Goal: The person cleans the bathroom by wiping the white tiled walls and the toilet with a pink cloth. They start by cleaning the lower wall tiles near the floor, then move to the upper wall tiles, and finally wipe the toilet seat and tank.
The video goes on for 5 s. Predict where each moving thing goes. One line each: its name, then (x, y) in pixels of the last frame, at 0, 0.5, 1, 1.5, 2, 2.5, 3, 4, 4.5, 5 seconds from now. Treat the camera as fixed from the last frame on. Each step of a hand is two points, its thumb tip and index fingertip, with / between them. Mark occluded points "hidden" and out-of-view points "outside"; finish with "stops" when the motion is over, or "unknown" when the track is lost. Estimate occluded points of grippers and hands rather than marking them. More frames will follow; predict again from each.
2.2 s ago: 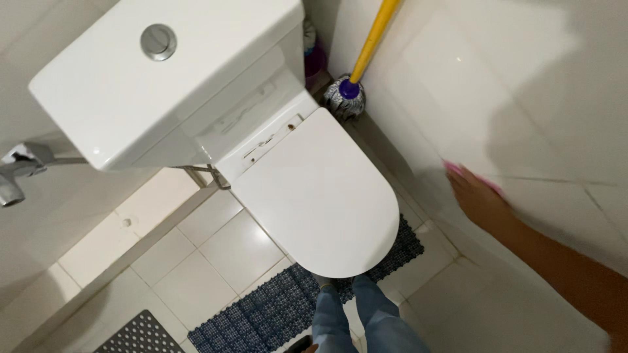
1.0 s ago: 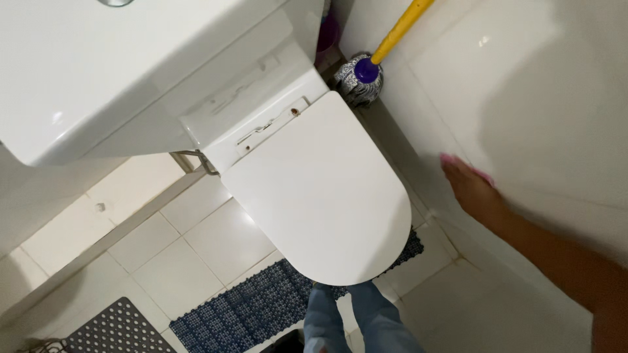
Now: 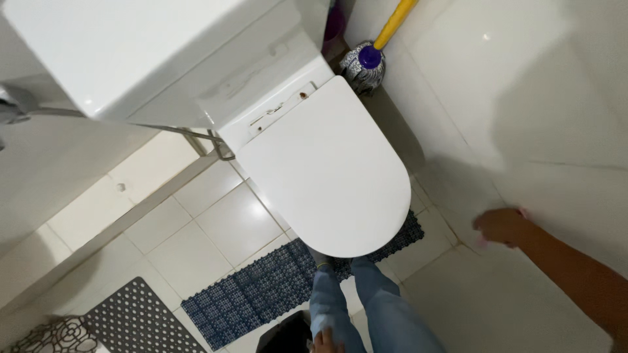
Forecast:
pink cleaning cloth: (502, 226) (405, 195) (366, 176) (393, 160) (388, 193) (326, 181) (309, 129) (348, 167) (268, 134) (271, 177)
left hand: (345, 337)/(329, 324) (341, 341)/(331, 326) (338, 271)/(338, 243) (351, 267)/(350, 235) (363, 271)/(358, 244) (357, 267)/(356, 246) (358, 273)/(358, 249) (302, 223)/(283, 193) (301, 221)/(289, 199) (299, 229)/(292, 210)
right hand: (486, 247)/(477, 234) (416, 193)/(399, 181) (372, 192)/(364, 186) (384, 170)/(386, 157) (391, 207)/(388, 205) (318, 195)/(306, 186) (304, 138)/(294, 122) (344, 187)/(349, 190) (254, 140)/(265, 143) (271, 202)/(268, 193)

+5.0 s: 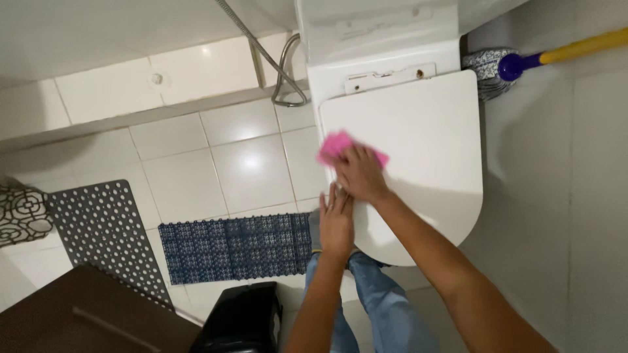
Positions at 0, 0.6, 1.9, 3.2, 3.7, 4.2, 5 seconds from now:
pink cleaning cloth: (347, 151) (372, 165) (345, 148) (326, 195) (369, 209) (388, 146) (425, 130)
left hand: (349, 217)/(352, 194) (326, 326)/(330, 308) (316, 328)/(315, 323) (304, 323)/(304, 322) (347, 262)/(347, 238) (352, 237)/(360, 204) (352, 237)/(359, 204)
right hand: (335, 177)/(335, 165) (362, 178)/(354, 160) (326, 165)/(330, 156) (318, 222)/(307, 219) (382, 231)/(352, 223) (387, 166)/(384, 139) (416, 142)/(433, 119)

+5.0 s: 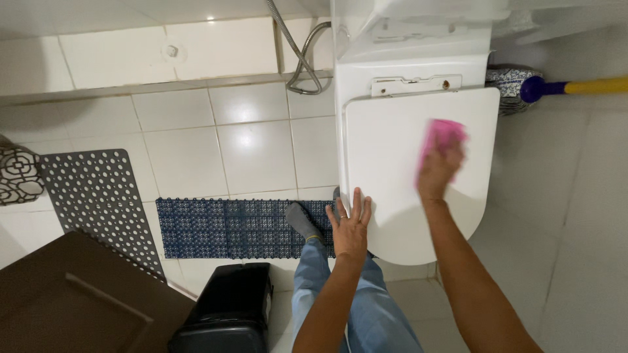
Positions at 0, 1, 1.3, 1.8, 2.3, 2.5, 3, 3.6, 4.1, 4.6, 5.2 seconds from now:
pink cleaning cloth: (443, 143) (393, 162) (450, 182) (403, 102) (472, 93) (407, 94) (354, 73) (369, 71) (378, 88) (365, 100) (354, 115)
left hand: (357, 236)/(368, 205) (358, 242)/(369, 206) (361, 241)/(370, 205) (359, 201)/(370, 166) (362, 201)/(371, 166) (360, 199)/(372, 166) (357, 195)/(372, 165) (357, 193)/(371, 166) (358, 195)/(372, 166) (361, 200)/(371, 171) (359, 193)/(371, 166)
right hand: (432, 153)/(452, 134) (383, 181)/(380, 170) (435, 204)/(435, 186) (392, 114)/(382, 99) (460, 97)/(461, 75) (410, 101)/(403, 91) (366, 68)/(376, 63) (376, 62)/(388, 65) (386, 87)/(394, 74) (357, 108)/(358, 93) (345, 107)/(345, 108)

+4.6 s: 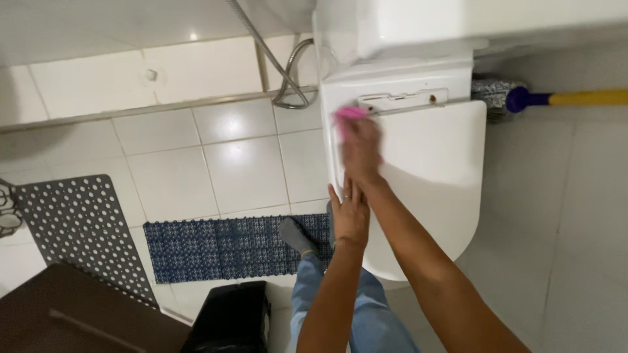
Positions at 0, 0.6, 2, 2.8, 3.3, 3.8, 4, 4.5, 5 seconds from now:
pink cleaning cloth: (353, 123) (343, 135) (469, 121) (492, 79) (352, 121) (475, 187) (426, 254) (427, 214) (461, 203)
left hand: (355, 220)/(364, 190) (353, 213)/(364, 185) (352, 220)/(362, 186) (349, 215)/(362, 184) (355, 223)/(361, 187) (360, 231)/(362, 186) (353, 255)/(368, 215) (368, 268)/(373, 236) (368, 260)/(376, 235)
right hand: (346, 131)/(346, 116) (333, 128)/(333, 128) (448, 130)/(464, 105) (503, 68)/(496, 74) (353, 137)/(348, 120) (461, 195)/(472, 185) (424, 260)/(425, 249) (420, 224)/(425, 208) (448, 208)/(460, 197)

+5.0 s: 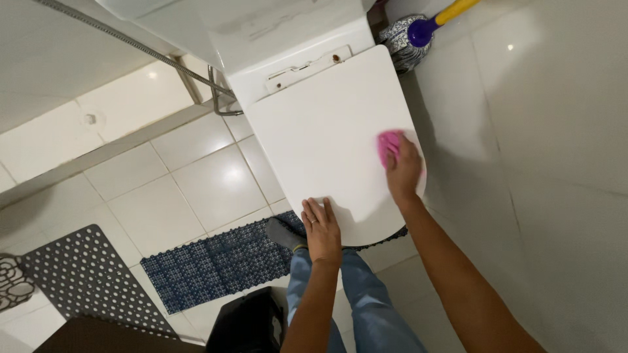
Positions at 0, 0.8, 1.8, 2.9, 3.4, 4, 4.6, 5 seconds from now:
pink cleaning cloth: (394, 149) (377, 129) (309, 166) (275, 144) (281, 163) (363, 212) (339, 123) (356, 153)
right hand: (384, 157)/(392, 143) (366, 135)/(372, 123) (320, 176)/(315, 166) (277, 157)/(266, 146) (281, 168)/(279, 164) (351, 211)/(355, 213) (342, 133)/(344, 124) (350, 177)/(345, 161)

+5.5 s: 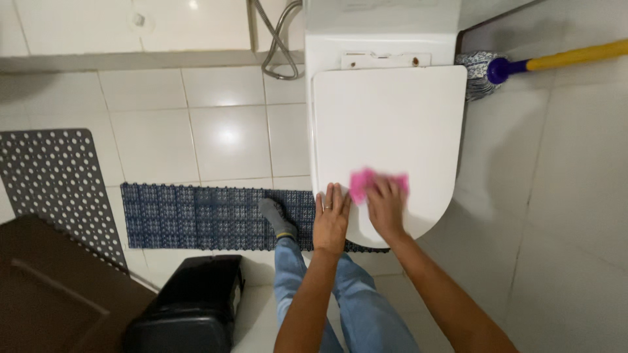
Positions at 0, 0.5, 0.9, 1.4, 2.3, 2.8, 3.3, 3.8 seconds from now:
pink cleaning cloth: (378, 186) (369, 235) (364, 239) (325, 203) (331, 200) (307, 167) (402, 152) (369, 195)
left hand: (338, 225)/(351, 198) (331, 237)/(334, 215) (295, 248)/(296, 225) (321, 251)/(317, 225) (314, 260)/(312, 238) (316, 267)/(315, 245) (327, 245)/(316, 210) (339, 222)/(335, 178)
right hand: (368, 201)/(363, 190) (360, 247)/(354, 241) (353, 252)/(348, 244) (320, 219)/(318, 214) (310, 198)/(313, 199) (300, 173)/(311, 174) (395, 162)/(395, 172) (361, 204)/(360, 194)

